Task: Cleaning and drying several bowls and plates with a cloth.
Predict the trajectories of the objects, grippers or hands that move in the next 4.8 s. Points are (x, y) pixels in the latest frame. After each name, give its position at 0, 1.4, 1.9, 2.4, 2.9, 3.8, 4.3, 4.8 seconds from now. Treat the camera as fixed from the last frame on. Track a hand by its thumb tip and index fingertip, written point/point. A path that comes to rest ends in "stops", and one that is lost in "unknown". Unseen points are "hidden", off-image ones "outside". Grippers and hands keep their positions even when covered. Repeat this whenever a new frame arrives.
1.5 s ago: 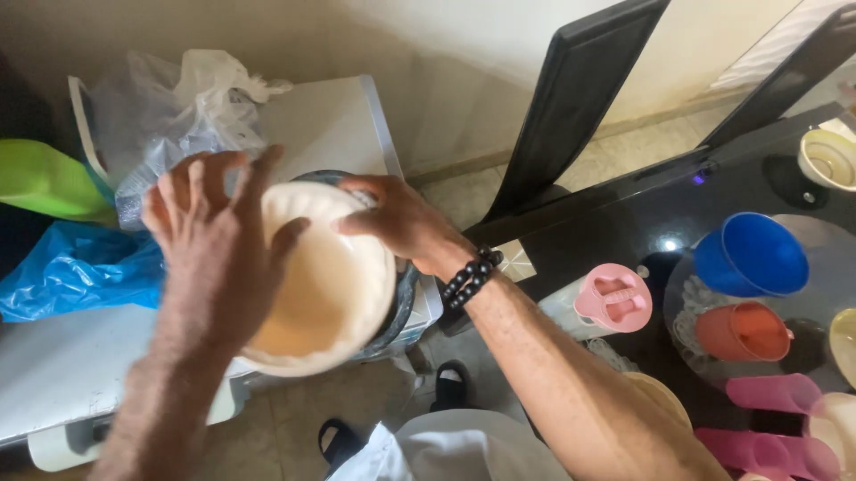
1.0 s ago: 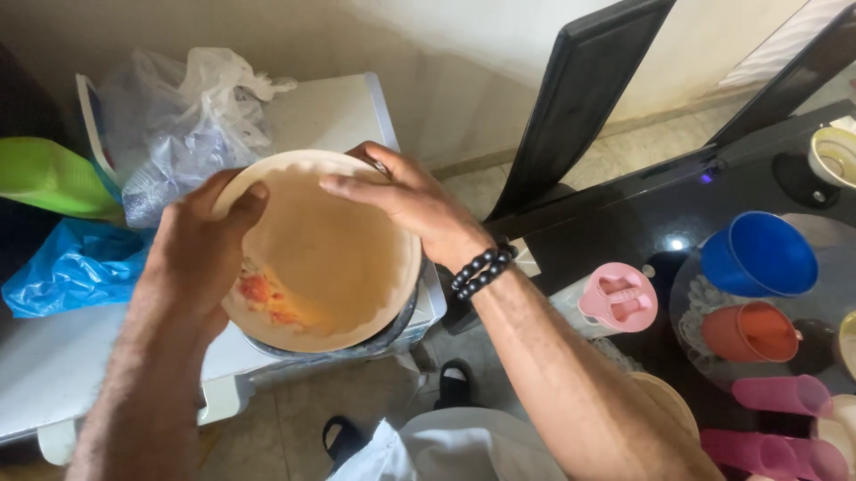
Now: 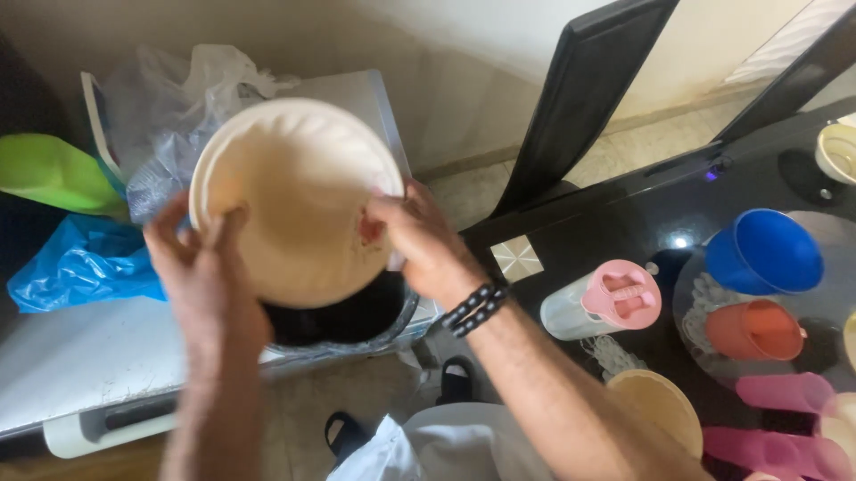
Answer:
cream bowl with pink flowers: (297, 203) (329, 290) (279, 217) (320, 245) (308, 311) (281, 216) (293, 311) (290, 232)
left hand: (236, 211)/(191, 199) (286, 234)/(290, 221) (222, 212)/(235, 195) (261, 217)/(260, 203) (288, 217)/(306, 220) (203, 243)/(209, 242) (262, 221)/(272, 229) (210, 195)/(237, 191)
right hand: (367, 206)/(361, 192) (369, 244)/(347, 213) (328, 228)/(328, 189) (372, 241)/(360, 227) (330, 241)/(335, 237) (331, 232)/(337, 196) (337, 258)/(328, 241) (346, 214)/(349, 191)

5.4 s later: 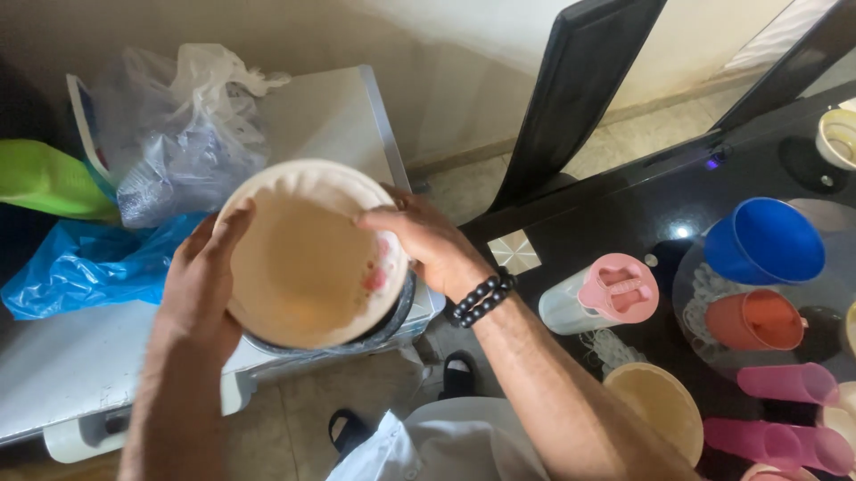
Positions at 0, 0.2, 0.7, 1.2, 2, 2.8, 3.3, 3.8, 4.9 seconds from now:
cream bowl with pink flowers: (312, 254) (315, 302) (312, 248) (263, 202) (317, 252) (317, 268) (317, 239) (282, 198) (302, 217)
left hand: (240, 208)/(259, 202) (272, 225)/(297, 225) (234, 209)/(252, 205) (183, 236)/(185, 220) (259, 198)/(272, 184) (265, 229)/(282, 219) (248, 215)/(265, 210) (228, 214)/(226, 219) (223, 231)/(233, 215)
right hand: (360, 219)/(351, 197) (348, 245)/(345, 231) (380, 176)/(374, 188) (316, 222)/(327, 190) (355, 208)/(361, 192) (358, 221)/(373, 196) (390, 161)/(369, 171) (333, 225)/(341, 186) (357, 205)/(368, 189)

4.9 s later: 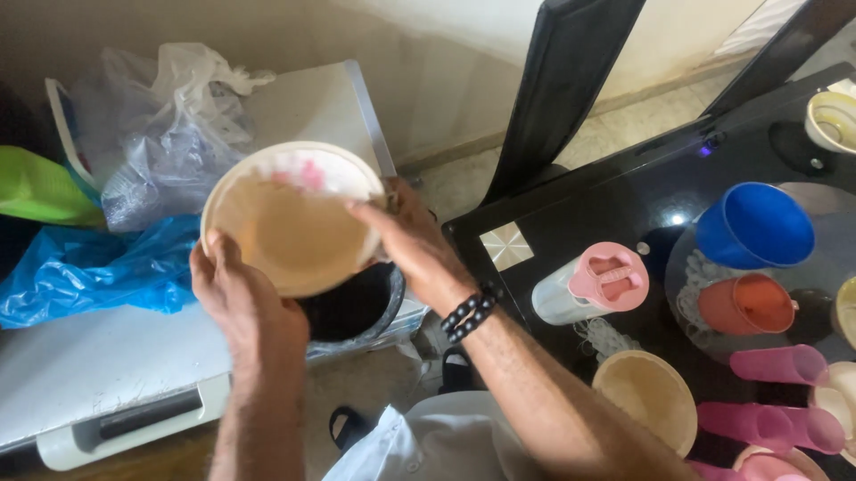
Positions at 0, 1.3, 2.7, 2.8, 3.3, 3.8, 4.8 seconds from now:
cream bowl with pink flowers: (294, 218) (299, 220) (326, 276) (324, 269) (293, 204) (346, 190) (474, 153)
small white-grey cloth: hidden (379, 259) hidden hidden (355, 268) (416, 241) (548, 202)
left hand: (215, 235)/(225, 218) (250, 241)/(228, 239) (263, 228)/(278, 226) (258, 225)/(268, 220) (241, 228)/(235, 222) (289, 214)/(291, 200) (427, 171)/(407, 169)
right hand: (349, 204)/(361, 188) (357, 223)/(365, 198) (371, 232)/(365, 199) (369, 220)/(367, 194) (343, 227)/(347, 197) (401, 204)/(394, 178) (531, 166)/(520, 139)

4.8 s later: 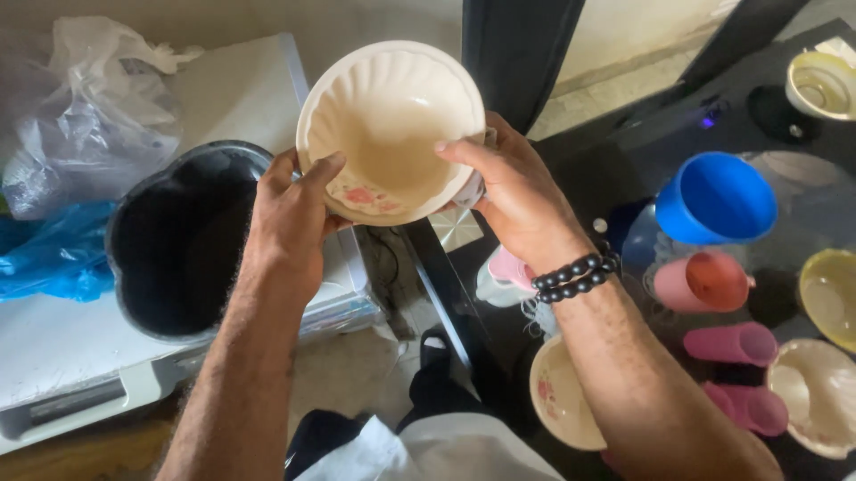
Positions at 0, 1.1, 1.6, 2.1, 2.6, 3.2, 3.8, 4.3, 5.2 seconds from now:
cream bowl with pink flowers: (391, 132) (425, 305) outside outside outside outside outside outside outside
small white-grey cloth: (472, 184) (521, 413) outside outside outside outside outside outside outside
left hand: (336, 154)/(329, 151) (364, 272)/(389, 251) (801, 463)/(755, 415) outside outside outside outside outside outside
right hand: (447, 145)/(440, 114) (480, 403)/(484, 349) outside outside outside outside outside outside outside

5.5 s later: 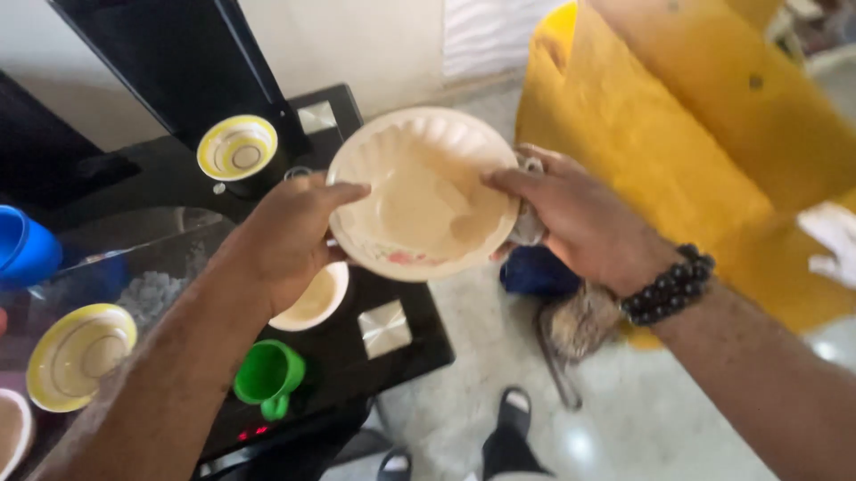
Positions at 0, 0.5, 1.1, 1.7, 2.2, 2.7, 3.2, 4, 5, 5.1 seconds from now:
cream bowl with pink flowers: (423, 194) (425, 163) (307, 159) (240, 154) (250, 115) (251, 106) (267, 139) (290, 179) (303, 187) (304, 187)
small white-grey cloth: (527, 218) (522, 155) (402, 138) (318, 135) (310, 84) (307, 74) (312, 105) (324, 141) (333, 148) (336, 150)
left hand: (362, 185)/(377, 194) (359, 165)/(375, 175) (226, 151)/(230, 161) (174, 156)/(171, 169) (204, 127)/(192, 148) (216, 119)/(208, 139) (236, 156)/(236, 168) (266, 198)/(258, 210) (274, 201)/(276, 224) (262, 192)/(272, 224)
right hand: (491, 172)/(473, 175) (484, 123)/(461, 126) (352, 116)/(345, 128) (267, 111)/(270, 130) (265, 71)/(268, 80) (262, 50)/(271, 79) (276, 93)/(275, 106) (295, 137)/(296, 148) (308, 149)/(302, 157) (311, 152)/(304, 159)

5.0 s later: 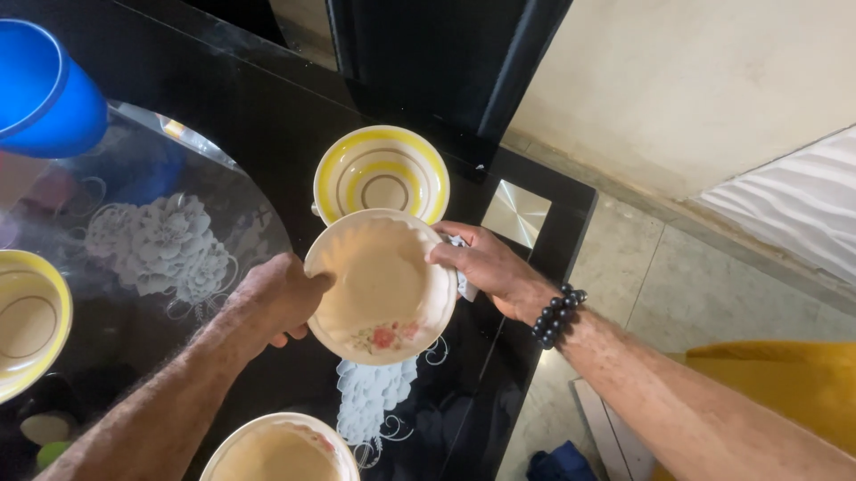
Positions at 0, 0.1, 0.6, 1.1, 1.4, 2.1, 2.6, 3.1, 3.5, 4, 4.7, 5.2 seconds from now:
cream bowl with pink flowers: (381, 286) (382, 291) (412, 292) (424, 284) (404, 277) (304, 243) (309, 244) (308, 238) (300, 231) (300, 230) (286, 184) (291, 170)
yellow-striped bowl: (381, 180) (381, 180) (381, 183) (369, 189) (352, 196) hidden hidden hidden hidden hidden (305, 246) (313, 231)
small white-grey cloth: (463, 274) (465, 276) (494, 277) (500, 237) (481, 230) (391, 218) (388, 222) (399, 229) (392, 240) (389, 250) (388, 226) (363, 306)
left hand: (331, 275)/(311, 295) (327, 247)/(310, 284) (342, 225)/(328, 231) (367, 245)/(356, 258) (322, 252)/(323, 259) (246, 233)/(250, 247) (256, 279)/(247, 234) (261, 267)/(242, 222) (252, 258)/(237, 219) (250, 255)/(238, 213) (269, 246)/(238, 219) (277, 319)/(245, 292)
right hand: (429, 255)/(416, 238) (430, 261)/(416, 242) (459, 260)/(462, 237) (462, 229)/(454, 240) (448, 223)/(448, 228) (357, 214)/(376, 204) (368, 217)/(385, 203) (378, 225)/(390, 223) (368, 219)/(377, 217) (369, 221)/(378, 227) (378, 197)/(378, 199) (345, 295)/(348, 293)

